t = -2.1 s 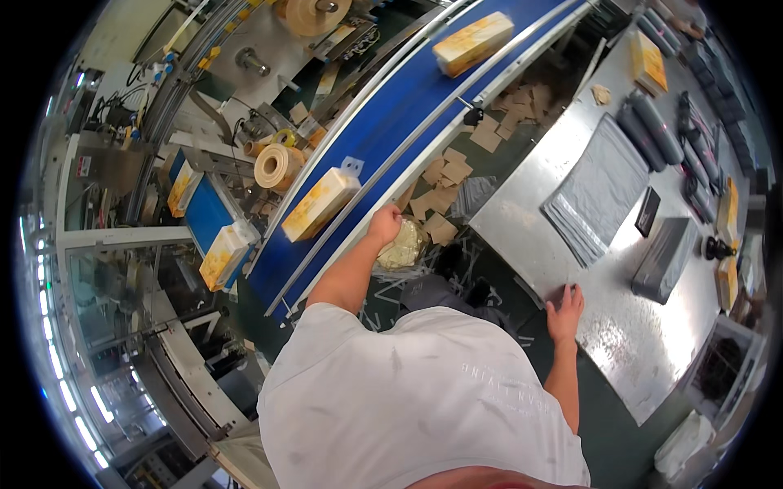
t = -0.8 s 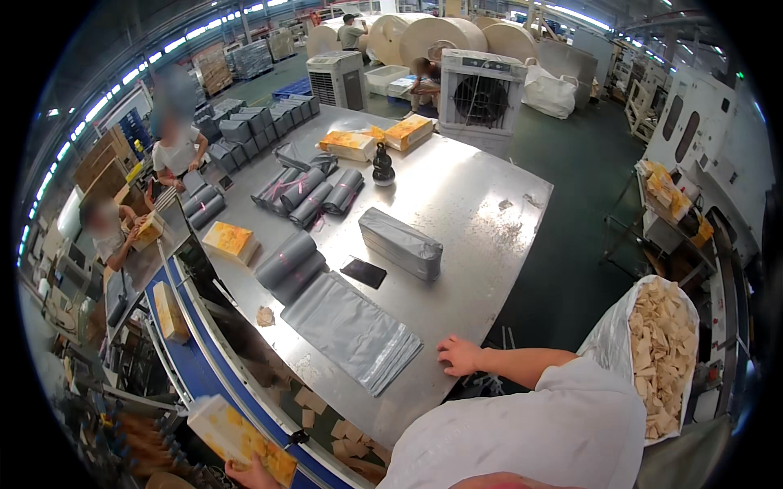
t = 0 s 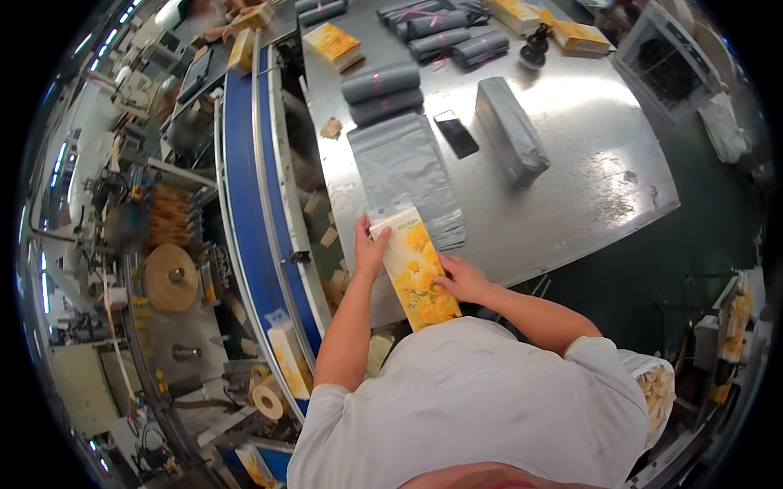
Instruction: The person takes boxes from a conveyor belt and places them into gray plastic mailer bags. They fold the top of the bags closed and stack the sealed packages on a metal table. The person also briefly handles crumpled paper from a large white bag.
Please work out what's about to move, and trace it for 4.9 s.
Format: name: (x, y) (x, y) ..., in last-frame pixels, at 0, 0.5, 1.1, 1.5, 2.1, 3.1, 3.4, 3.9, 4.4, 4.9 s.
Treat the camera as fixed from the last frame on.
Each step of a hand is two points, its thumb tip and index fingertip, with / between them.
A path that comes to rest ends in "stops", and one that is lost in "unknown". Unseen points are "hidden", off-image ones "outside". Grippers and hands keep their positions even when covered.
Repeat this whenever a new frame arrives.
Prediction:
yellow floral tissue box: (416, 269) (432, 278) (440, 263) (435, 259) (435, 246) hidden hidden hidden hidden hidden
gray plastic mailer bag: (404, 174) (404, 174) (400, 160) (400, 164) (395, 162) (409, 203) (415, 207) (403, 207) (407, 195) (398, 190)
left hand: (388, 230)/(366, 216) (408, 240)/(406, 223) (426, 233)/(417, 214) (418, 228)/(381, 216) (393, 224)/(392, 215) (402, 290)/(402, 286) (409, 295)/(409, 286) (393, 285)/(403, 274) (396, 265)/(392, 264) (383, 240)/(375, 239)
right hand: (438, 280)/(436, 253) (449, 220)/(439, 206) (452, 214)/(435, 190) (460, 228)/(436, 208) (446, 202)/(448, 203) (411, 287)/(405, 277) (425, 303)/(428, 300) (507, 278)/(499, 265) (464, 244)/(460, 243) (436, 224)/(445, 215)

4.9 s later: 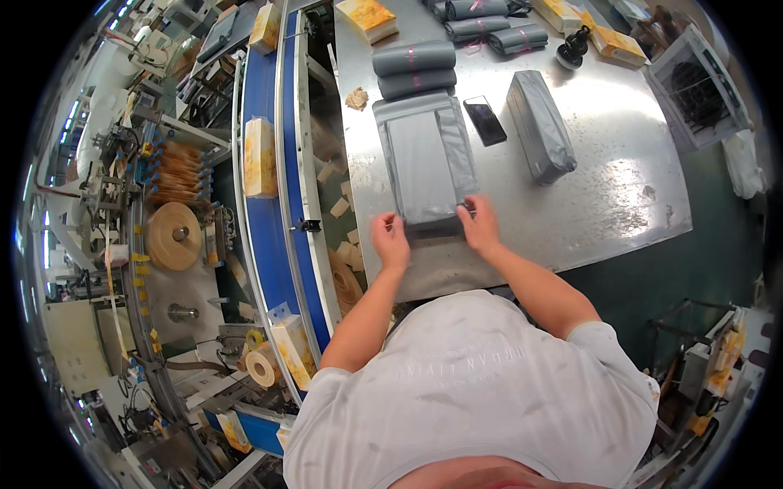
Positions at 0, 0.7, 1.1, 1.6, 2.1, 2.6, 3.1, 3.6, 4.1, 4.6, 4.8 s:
gray plastic mailer bag: (423, 167) (632, 180) (622, 207) (630, 213) stops
yellow floral tissue box: hidden hidden (297, 401) (295, 360) (233, 248) (450, 238) (453, 236) (453, 240) (460, 257) hidden hidden
gray plastic mailer bag: hidden (434, 157) (434, 157) (434, 157) (434, 157) (434, 157) (427, 132) (421, 154) (449, 177) (439, 187) (437, 187)
left hand: (400, 215)/(393, 213) (438, 255)/(439, 241) (353, 274)/(347, 264) (308, 356)/(291, 353) (265, 248)/(227, 239) (426, 196)/(404, 176) (440, 205)/(433, 180) (434, 224)/(412, 202) (424, 244)/(422, 244) (420, 264)/(413, 265) (418, 269)/(412, 270)
right hand: (457, 207)/(466, 199) (635, 246)/(656, 222) (643, 234)/(653, 216) (485, 275)/(474, 263) (473, 260)/(471, 246) (468, 235)/(467, 215) (471, 200)/(458, 171) (473, 195)/(473, 179) (486, 246)/(490, 246) (469, 267)/(471, 263) (441, 270)/(440, 251)

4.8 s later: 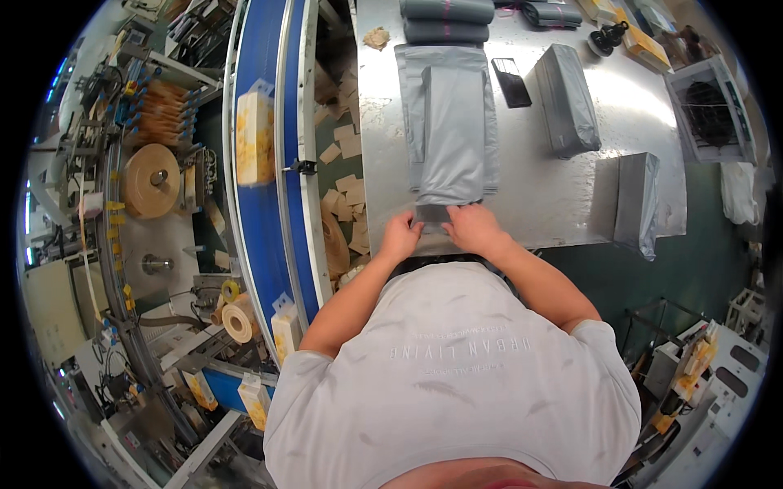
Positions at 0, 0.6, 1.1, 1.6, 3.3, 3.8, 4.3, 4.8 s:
gray plastic mailer bag: (453, 141) (455, 145) (450, 142) (453, 132) (632, 194) (635, 201) stops
yellow floral tissue box: hidden hidden hidden hidden (281, 354) (267, 293) (235, 199) (473, 197)
left hand: (420, 226)/(414, 227) (419, 237)/(420, 231) (421, 223)/(432, 217) (419, 197)/(416, 196) (391, 229)/(388, 221) (285, 301)/(268, 297) (257, 214)/(236, 209) (440, 167)/(419, 142)
right hand: (449, 229)/(449, 209) (465, 259)/(468, 255) (514, 227)/(504, 213) (490, 189)/(489, 190) (629, 212)/(643, 203) (537, 222)/(538, 207) (505, 221)/(508, 207) (477, 214)/(484, 189)

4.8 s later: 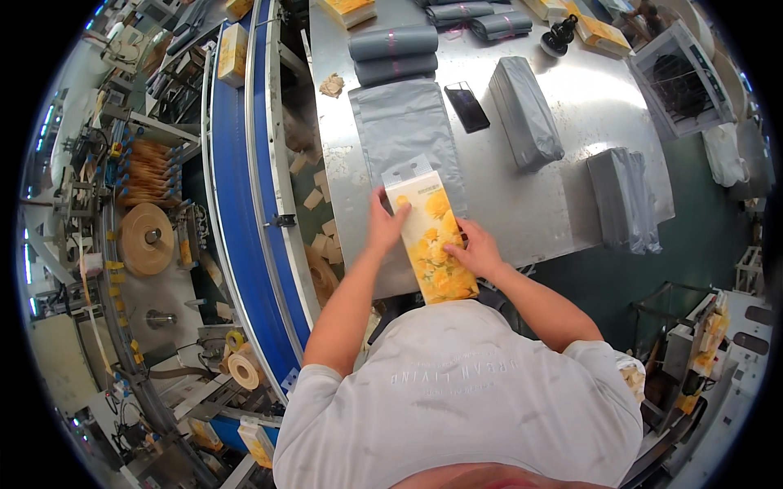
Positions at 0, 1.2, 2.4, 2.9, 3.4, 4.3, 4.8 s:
yellow floral tissue box: (431, 237) (442, 254) hidden hidden hidden hidden hidden
gray plastic mailer bag: (404, 130) (408, 141) (419, 185) (419, 178) (412, 182) (412, 161) (439, 167)
left hand: (407, 206)/(385, 184) (420, 210)/(397, 191) (400, 269)/(395, 268) (399, 267)/(399, 262) (393, 265)/(405, 257) (384, 210)/(381, 217) (443, 247)/(432, 212)
right hand: (449, 246)/(453, 221) (463, 227)/(444, 202) (439, 277)/(435, 267) (412, 275)/(413, 271) (511, 275)/(507, 267) (458, 196)/(462, 200) (472, 196)/(471, 188)

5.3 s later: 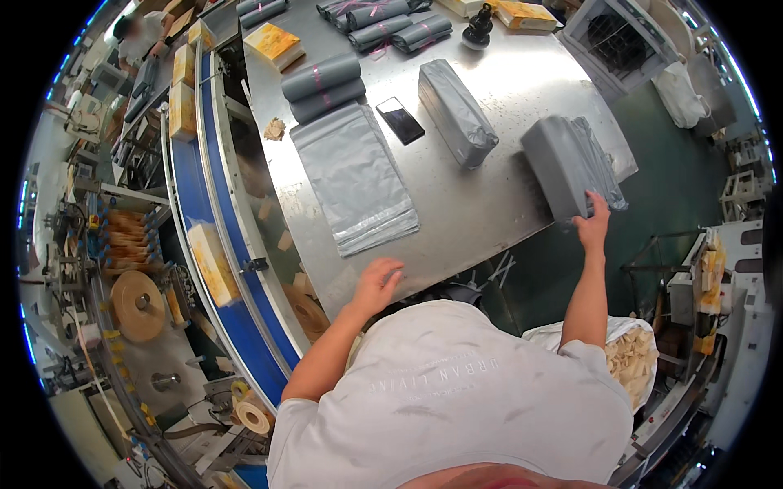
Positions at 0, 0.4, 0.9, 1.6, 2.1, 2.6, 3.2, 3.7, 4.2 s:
gray plastic mailer bag: (558, 169) (536, 173) (552, 173) stops
yellow floral tissue box: hidden (277, 408) (249, 370) (206, 277) (377, 249) (387, 259) (388, 254) (403, 270) hidden
gray plastic mailer bag: (354, 178) (354, 178) (354, 178) (354, 178) (354, 178) (339, 162) (335, 170) (376, 193) (366, 193)
left hand: (399, 274)/(400, 265) (381, 289)/(380, 283) (275, 366)/(255, 367) (237, 283)/(222, 286) (362, 240)/(338, 224) (362, 230)/(356, 213) (379, 252)/(364, 233) (369, 268)/(366, 266) (363, 281)/(358, 280)
right hand: (578, 218)/(589, 192) (518, 192)/(528, 173) (491, 206)/(502, 189) (449, 248)/(447, 231) (401, 252)/(403, 217) (395, 207)/(383, 191) (396, 200)/(392, 189) (426, 251)/(431, 250) (414, 274)/(410, 267)

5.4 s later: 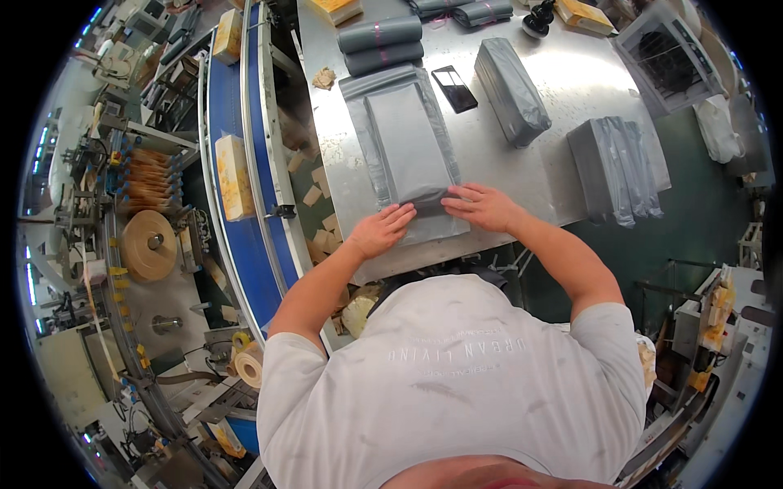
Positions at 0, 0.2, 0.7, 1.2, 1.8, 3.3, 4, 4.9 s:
gray plastic mailer bag: (409, 149) (413, 151) (410, 143) (522, 122) (593, 179) stops
yellow floral tissue box: hidden hidden hidden hidden hidden (299, 373) (233, 263) (417, 216)
left hand: (395, 233)/(406, 224) (391, 230)/(394, 226) (381, 187)/(374, 188) (445, 230)/(447, 205) (424, 246)/(426, 239) (308, 357)/(283, 353) (225, 265)/(195, 262) (395, 164)/(373, 153)
right hand: (470, 211)/(456, 207) (468, 217)/(465, 214) (443, 176)/(451, 176) (540, 187)/(550, 153) (536, 201)/(550, 174) (518, 220)/(535, 205) (594, 161)/(567, 140) (439, 202)/(437, 181)

